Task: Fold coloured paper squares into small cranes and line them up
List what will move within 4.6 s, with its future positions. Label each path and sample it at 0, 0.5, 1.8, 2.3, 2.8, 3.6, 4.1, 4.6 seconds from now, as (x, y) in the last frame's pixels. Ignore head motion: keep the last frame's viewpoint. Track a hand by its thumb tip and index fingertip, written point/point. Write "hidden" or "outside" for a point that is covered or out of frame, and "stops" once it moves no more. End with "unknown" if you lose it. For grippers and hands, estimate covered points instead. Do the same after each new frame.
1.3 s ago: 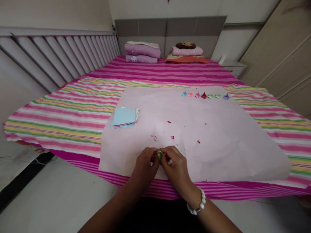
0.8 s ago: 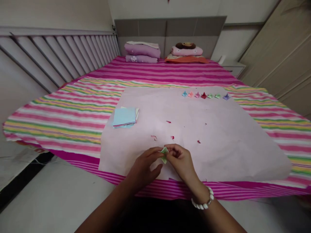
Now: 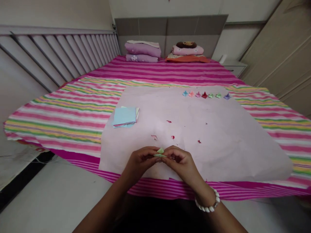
left hand: (161, 159)/(161, 155) (161, 157)/(155, 153) (158, 149)/(153, 158) (161, 152)/(157, 159) (157, 154)/(153, 152) (162, 159)/(158, 159) (162, 159)/(158, 160) (158, 159)/(158, 160)
right hand: (161, 157)/(162, 157) (160, 158)/(165, 158) (152, 164)/(156, 169) (154, 163)/(156, 166) (161, 157)/(164, 148) (160, 163)/(163, 157) (161, 160)/(161, 158) (163, 160)/(164, 158)

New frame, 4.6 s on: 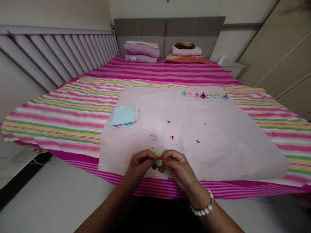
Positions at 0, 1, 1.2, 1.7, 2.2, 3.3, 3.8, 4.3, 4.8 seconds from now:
light green paper crane: (159, 158) (159, 157) (159, 156) (160, 155) (159, 156) (160, 157) (159, 159) (161, 147) (163, 141)
left hand: (157, 159)/(157, 160) (159, 158)/(153, 152) (160, 159)/(154, 150) (159, 160)/(160, 157) (160, 160)/(159, 152) (160, 159)/(160, 159) (157, 155)/(156, 162) (154, 143)/(156, 145) (159, 141)/(160, 142)
right hand: (162, 160)/(163, 158) (161, 159)/(161, 149) (162, 158)/(161, 147) (161, 159)/(163, 159) (161, 160)/(165, 155) (162, 157)/(163, 162) (161, 152)/(161, 155) (165, 143)/(164, 145) (166, 137)/(164, 138)

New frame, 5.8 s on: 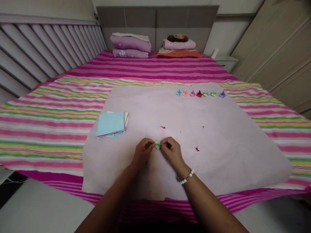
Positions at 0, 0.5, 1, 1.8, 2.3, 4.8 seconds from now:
light green paper crane: (158, 144) (157, 145) (158, 145) (159, 146) (159, 144) (173, 92)
right hand: (162, 144)/(161, 146) (162, 145)/(160, 146) (164, 146)/(159, 146) (163, 147)/(157, 147) (164, 148)/(158, 148) (177, 95)/(176, 92)

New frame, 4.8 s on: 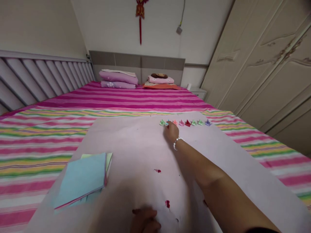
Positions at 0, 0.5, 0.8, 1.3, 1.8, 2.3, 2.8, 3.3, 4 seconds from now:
light green paper crane: (163, 123) (162, 123) (160, 123) (144, 171) (144, 180) stops
right hand: (168, 127)/(166, 123) (163, 125)/(162, 123) (161, 125)/(161, 125) (154, 173)/(150, 176) (149, 183)/(148, 186) (149, 184)/(147, 184) (149, 185)/(149, 186) (149, 185)/(146, 186) (150, 182)/(149, 185)

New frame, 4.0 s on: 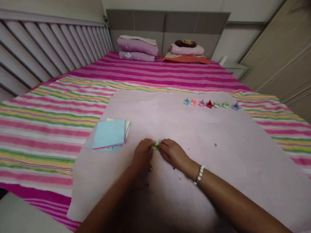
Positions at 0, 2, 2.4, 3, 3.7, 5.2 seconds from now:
light green paper crane: (155, 145) (178, 100) stops
right hand: (160, 148)/(158, 150) (179, 102)/(179, 100) (157, 133)/(155, 129) (152, 163)/(148, 160) stops

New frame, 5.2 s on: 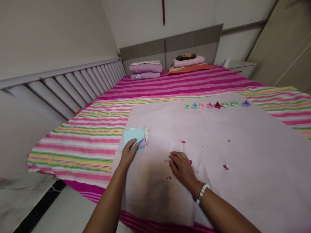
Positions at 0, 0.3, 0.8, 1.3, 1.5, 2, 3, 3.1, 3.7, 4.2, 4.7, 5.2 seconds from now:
light blue paper square: (134, 136) (134, 135) (123, 136) (158, 159) (165, 173) (155, 164) (178, 187) (178, 188) (176, 183) (168, 180) (166, 178) (168, 183)
left hand: (138, 143)/(137, 140) (135, 142)/(136, 140) (113, 140)/(116, 142) (144, 162)/(149, 159) (150, 165)/(157, 160) (147, 172)/(145, 169) (158, 196)/(160, 180) (158, 197)/(158, 175) (162, 189)/(149, 166) (167, 181)/(170, 175) (171, 188)/(174, 183) (178, 195)/(178, 191)
right hand: (171, 160)/(167, 158) (171, 160)/(167, 158) (169, 160)/(167, 158) (176, 174)/(177, 155) (176, 183)/(178, 153) (183, 178)/(177, 171) (200, 201)/(198, 202) (199, 204)/(198, 203) (195, 193)/(199, 167) (190, 197)/(189, 173) (188, 200)/(187, 199) (185, 200)/(185, 182)

